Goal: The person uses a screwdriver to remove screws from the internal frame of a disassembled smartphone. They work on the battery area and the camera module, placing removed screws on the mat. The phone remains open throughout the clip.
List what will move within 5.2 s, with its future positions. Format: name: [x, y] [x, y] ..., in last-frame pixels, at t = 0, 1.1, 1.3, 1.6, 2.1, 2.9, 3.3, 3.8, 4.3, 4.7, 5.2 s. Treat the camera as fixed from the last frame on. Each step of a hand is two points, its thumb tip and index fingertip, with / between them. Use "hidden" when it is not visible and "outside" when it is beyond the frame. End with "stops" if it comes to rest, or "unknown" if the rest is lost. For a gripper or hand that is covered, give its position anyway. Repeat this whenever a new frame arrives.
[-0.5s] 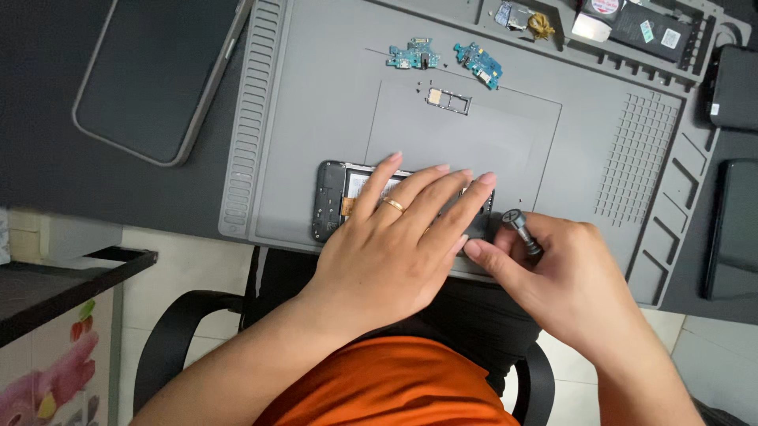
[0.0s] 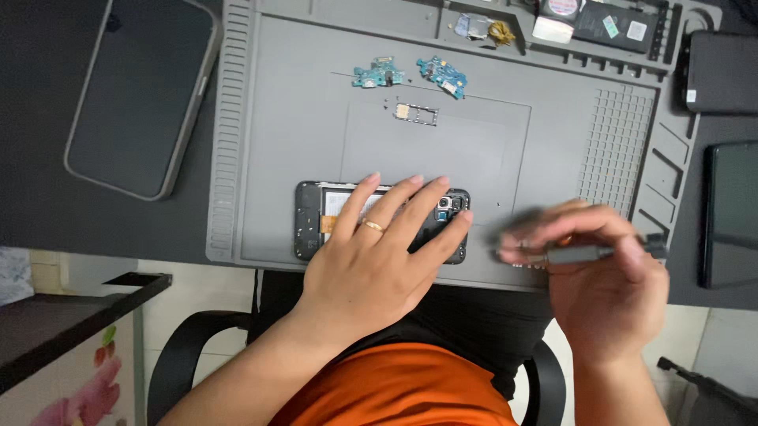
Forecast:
dark gray precision screwdriver: [583, 252] [574, 221] [572, 220] [572, 219] [551, 249] [538, 250] stops
left hand: [435, 237]/[467, 218] [450, 234]/[470, 218] [432, 236]/[467, 212] [438, 235]/[467, 200] [439, 241]/[464, 190] [441, 242]/[463, 190] [449, 240]/[464, 220] [445, 255]/[453, 247] [447, 261]/[455, 251] stops
right hand: [621, 246]/[543, 243] [597, 208]/[544, 208] [596, 209]/[545, 209] [598, 208]/[546, 208] [572, 237]/[518, 235] [561, 236]/[508, 241] stops

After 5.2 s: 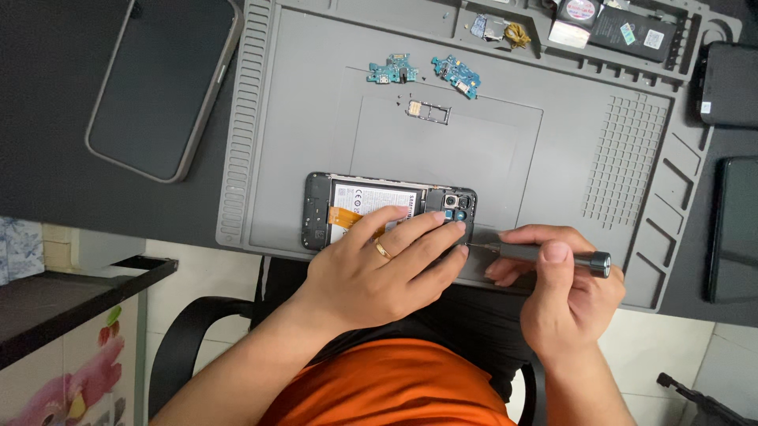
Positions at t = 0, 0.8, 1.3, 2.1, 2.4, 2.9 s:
dark gray precision screwdriver: [539, 254] [531, 286] [482, 256] hidden hidden hidden
left hand: [455, 258]/[458, 253] [455, 261]/[453, 258] [398, 250]/[403, 239] [330, 209]/[329, 173] [329, 203]/[322, 161] [333, 206]/[333, 162]
right hand: [562, 239]/[508, 242] [522, 269]/[499, 243] [494, 270]/[485, 250] [480, 250]/[516, 246] [472, 253]/[517, 248] [485, 259]/[520, 241]

